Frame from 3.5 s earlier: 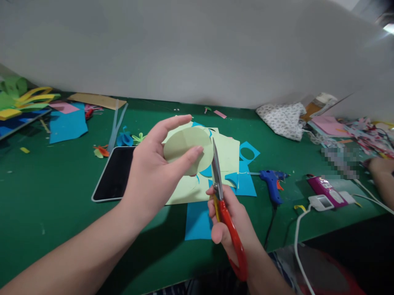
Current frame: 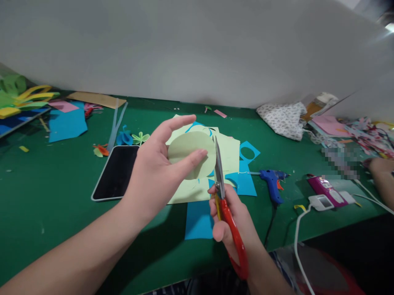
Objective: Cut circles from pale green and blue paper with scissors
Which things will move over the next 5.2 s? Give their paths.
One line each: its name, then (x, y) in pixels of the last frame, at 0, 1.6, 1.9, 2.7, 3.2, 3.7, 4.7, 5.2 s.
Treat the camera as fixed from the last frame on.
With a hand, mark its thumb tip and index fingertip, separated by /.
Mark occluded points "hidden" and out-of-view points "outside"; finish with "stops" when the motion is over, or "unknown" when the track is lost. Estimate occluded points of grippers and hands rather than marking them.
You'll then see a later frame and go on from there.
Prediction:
red and yellow handled scissors: hidden hidden (232, 193) (238, 180) (252, 196) stops
pale green paper circle: (192, 155) (194, 158) (192, 157) (207, 173) (247, 166) (239, 166) (233, 174) (234, 172)
blue paper circle: (211, 167) (211, 167) (211, 167) (211, 167) (211, 167) (228, 165) (236, 175) (238, 174)
left hand: (206, 153)/(198, 120) (210, 154)/(203, 123) (207, 153)/(204, 135) (203, 165)/(208, 167) (213, 161)/(207, 149) (225, 158)/(225, 140) (236, 174)/(231, 141) (236, 171)/(231, 142)

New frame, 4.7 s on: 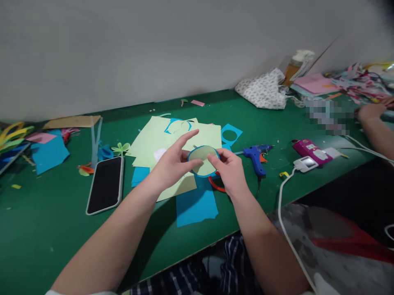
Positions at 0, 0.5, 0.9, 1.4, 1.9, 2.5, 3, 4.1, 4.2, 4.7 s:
pale green paper circle: (203, 161) (203, 159) (203, 159) (203, 159) (203, 158) (203, 157) (210, 150) (198, 170) (200, 166) (212, 158)
blue paper circle: (203, 161) (203, 160) (203, 160) (203, 161) (203, 159) (201, 157) (199, 152) stops
left hand: (203, 160)/(196, 130) (203, 158)/(196, 131) (203, 158)/(197, 132) (205, 160)/(199, 135) (204, 158)/(198, 134) (205, 158)/(202, 142) (197, 148)/(194, 147) (189, 151)/(200, 149) (194, 150)/(199, 133) (196, 153)/(195, 142)
right hand: (206, 154)/(209, 152) (208, 154)/(210, 158) (207, 155)/(211, 158) (206, 157)/(208, 159) (209, 153)/(213, 160) (207, 154)/(208, 157) (220, 146)/(220, 146) (204, 163)/(205, 160) (206, 160)/(207, 157) (215, 149)/(216, 153)

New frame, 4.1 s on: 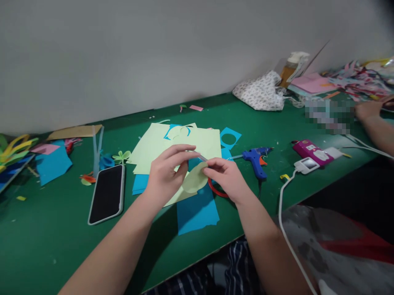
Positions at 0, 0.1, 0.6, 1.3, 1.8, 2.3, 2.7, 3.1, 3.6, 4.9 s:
pale green paper circle: (196, 177) (198, 173) (210, 165) (203, 167) (204, 162) (204, 166) (203, 168) (202, 188) (200, 172) (201, 171)
left hand: (187, 159)/(198, 156) (192, 158)/(196, 141) (194, 160)/(193, 149) (205, 167)/(204, 161) (203, 163)/(202, 164) (205, 160)/(202, 158) (205, 161)/(199, 154) (203, 189)/(203, 181) (198, 170)/(196, 172) (197, 171)/(200, 170)
right hand: (203, 170)/(204, 167) (204, 167)/(205, 164) (213, 155)/(215, 159) (210, 164)/(207, 162) (209, 163)/(205, 153) (214, 163)/(199, 165) (214, 162)/(200, 160) (212, 161)/(205, 161) (205, 174)/(202, 160) (203, 166)/(198, 161)

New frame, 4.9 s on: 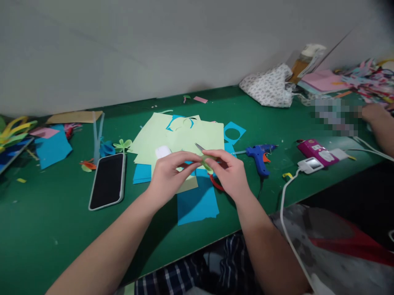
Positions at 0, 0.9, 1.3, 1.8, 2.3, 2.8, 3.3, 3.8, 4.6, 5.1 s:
pale green paper circle: (205, 164) (207, 157) (207, 158) (208, 158) (206, 157) (203, 156) (200, 159) (200, 156) (201, 159) (204, 159)
left hand: (200, 164)/(203, 163) (201, 164)/(201, 157) (200, 164)/(200, 156) (198, 162)/(200, 158) (200, 162)/(198, 156) (198, 159)/(195, 151) (201, 164)/(201, 160) (201, 164)/(196, 143) (203, 161)/(200, 160) (193, 168)/(206, 160)
right hand: (207, 159)/(202, 153) (204, 163)/(206, 147) (205, 163)/(211, 142) (203, 160)/(207, 151) (205, 158)/(208, 151) (206, 161)/(208, 152) (209, 163)/(207, 158) (207, 162)/(205, 155) (205, 161)/(204, 158) (206, 162)/(216, 160)

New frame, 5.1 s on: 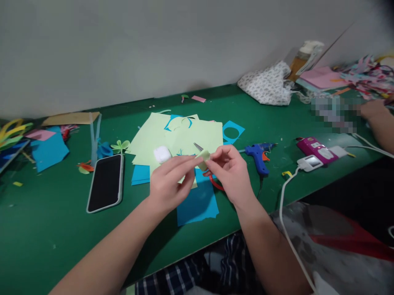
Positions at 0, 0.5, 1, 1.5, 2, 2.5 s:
red and yellow handled scissors: (211, 168) (211, 168) (211, 168) (214, 164) (217, 152) (191, 186)
pale green paper circle: (203, 159) (202, 158) (197, 158) (173, 146) (155, 146) (133, 141)
left hand: (191, 168)/(204, 161) (199, 158)/(196, 157) (202, 159)/(195, 160) (180, 147)/(175, 146) (164, 146)/(160, 146) (141, 147)/(121, 118)
right hand: (204, 162)/(215, 160) (200, 166)/(208, 155) (204, 162)/(209, 152) (220, 176)/(216, 160) (215, 169)/(218, 146) (163, 252)/(182, 160)

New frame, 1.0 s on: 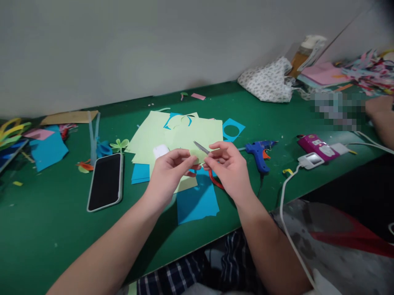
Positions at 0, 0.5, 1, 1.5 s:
red and yellow handled scissors: (211, 165) (214, 162) (217, 150) (190, 184)
pale green paper circle: (197, 157) (172, 144) (152, 144) (130, 139)
left hand: (201, 157)/(194, 159) (179, 145)/(174, 144) (162, 144)/(158, 143) (138, 145)/(116, 114)
right hand: (204, 160)/(209, 150) (221, 174)/(216, 158) (215, 167)/(218, 143) (163, 251)/(181, 158)

